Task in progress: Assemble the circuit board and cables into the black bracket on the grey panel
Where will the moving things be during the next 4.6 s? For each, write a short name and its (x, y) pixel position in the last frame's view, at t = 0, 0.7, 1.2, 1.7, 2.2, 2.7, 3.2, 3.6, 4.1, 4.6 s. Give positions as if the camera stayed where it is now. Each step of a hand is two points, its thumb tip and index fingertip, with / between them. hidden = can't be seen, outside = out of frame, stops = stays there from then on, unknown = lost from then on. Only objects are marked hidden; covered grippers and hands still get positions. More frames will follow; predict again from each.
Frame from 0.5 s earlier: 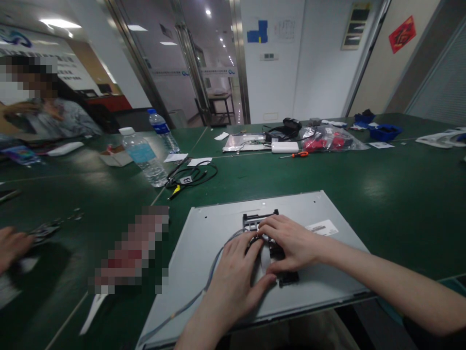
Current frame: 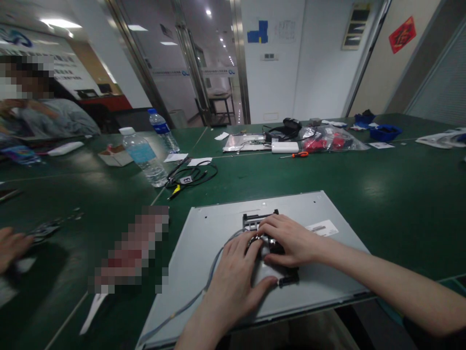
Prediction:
left hand: (270, 277)/(268, 245) (265, 266)/(268, 245) (261, 265)/(270, 245) (263, 265)/(268, 245) (263, 267)/(268, 244) (265, 267)/(270, 244) (265, 267)/(269, 244) (264, 268)/(268, 241) (264, 267)/(268, 240) (263, 263)/(267, 239)
right hand: (267, 261)/(256, 239) (268, 260)/(258, 240) (267, 260)/(259, 240) (268, 260)/(258, 238) (269, 256)/(259, 240) (267, 257)/(261, 241) (266, 263)/(260, 240) (273, 227)/(271, 220) (302, 218)/(297, 203) (298, 212)/(293, 205)

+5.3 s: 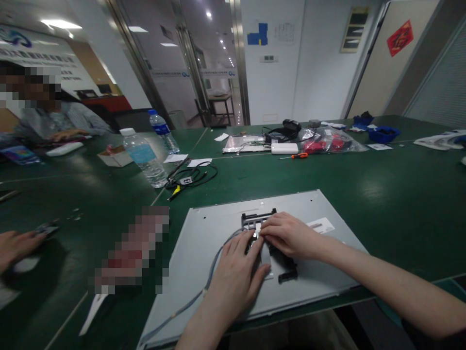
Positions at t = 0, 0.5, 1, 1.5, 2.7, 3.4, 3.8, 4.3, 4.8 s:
left hand: (263, 265)/(266, 239) (264, 264)/(265, 240) (264, 263)/(264, 249) (271, 271)/(271, 275) (276, 279)/(274, 286) (264, 265)/(267, 261) (267, 268)/(267, 264) (266, 268)/(269, 261) (266, 268)/(269, 260)
right hand: (268, 240)/(260, 240) (266, 248)/(260, 241) (268, 255)/(264, 247) (268, 255)/(266, 247) (266, 251)/(265, 246) stops

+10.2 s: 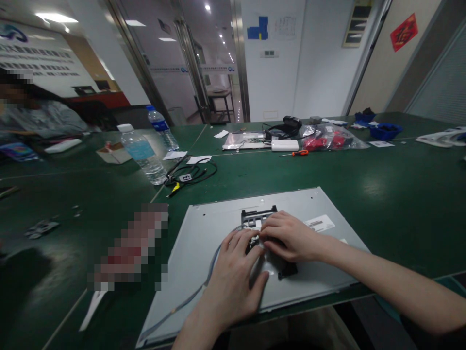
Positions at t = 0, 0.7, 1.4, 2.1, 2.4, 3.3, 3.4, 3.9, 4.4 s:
left hand: (262, 271)/(268, 255) (262, 271)/(268, 260) (263, 272)/(269, 257) (262, 272)/(270, 255) (262, 272)/(270, 255) (263, 272)/(270, 252) (264, 272)/(270, 250) (263, 260)/(269, 249) (262, 262)/(266, 245)
right hand: (267, 247)/(261, 243) (267, 242)/(257, 241) (272, 230)/(263, 233) (269, 244)/(264, 240) (271, 248)/(263, 238) (269, 253)/(262, 237) stops

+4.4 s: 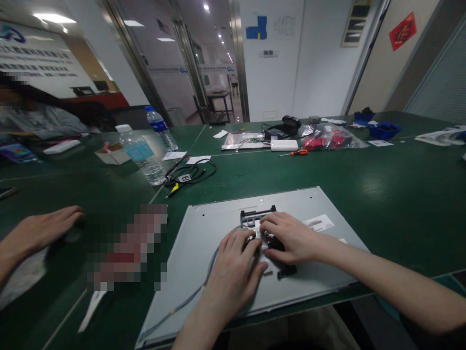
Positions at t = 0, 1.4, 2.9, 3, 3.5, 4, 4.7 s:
left hand: (261, 263)/(265, 245) (264, 268)/(266, 238) (261, 261)/(265, 237) (260, 262)/(265, 237) (261, 261)/(265, 238) (263, 262)/(269, 248) (264, 262)/(267, 256)

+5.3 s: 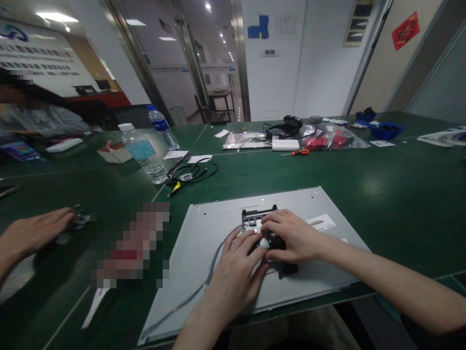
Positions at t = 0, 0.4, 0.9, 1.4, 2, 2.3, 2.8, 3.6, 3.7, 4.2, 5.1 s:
right hand: (268, 257)/(262, 236) (269, 254)/(262, 236) (271, 258)/(260, 236) (270, 249)/(261, 236) (271, 252)/(261, 236) (272, 254)/(260, 235) (269, 247)/(261, 236) (270, 253)/(260, 236) (271, 255)/(259, 235) (271, 248)/(263, 236) (269, 251)/(263, 236)

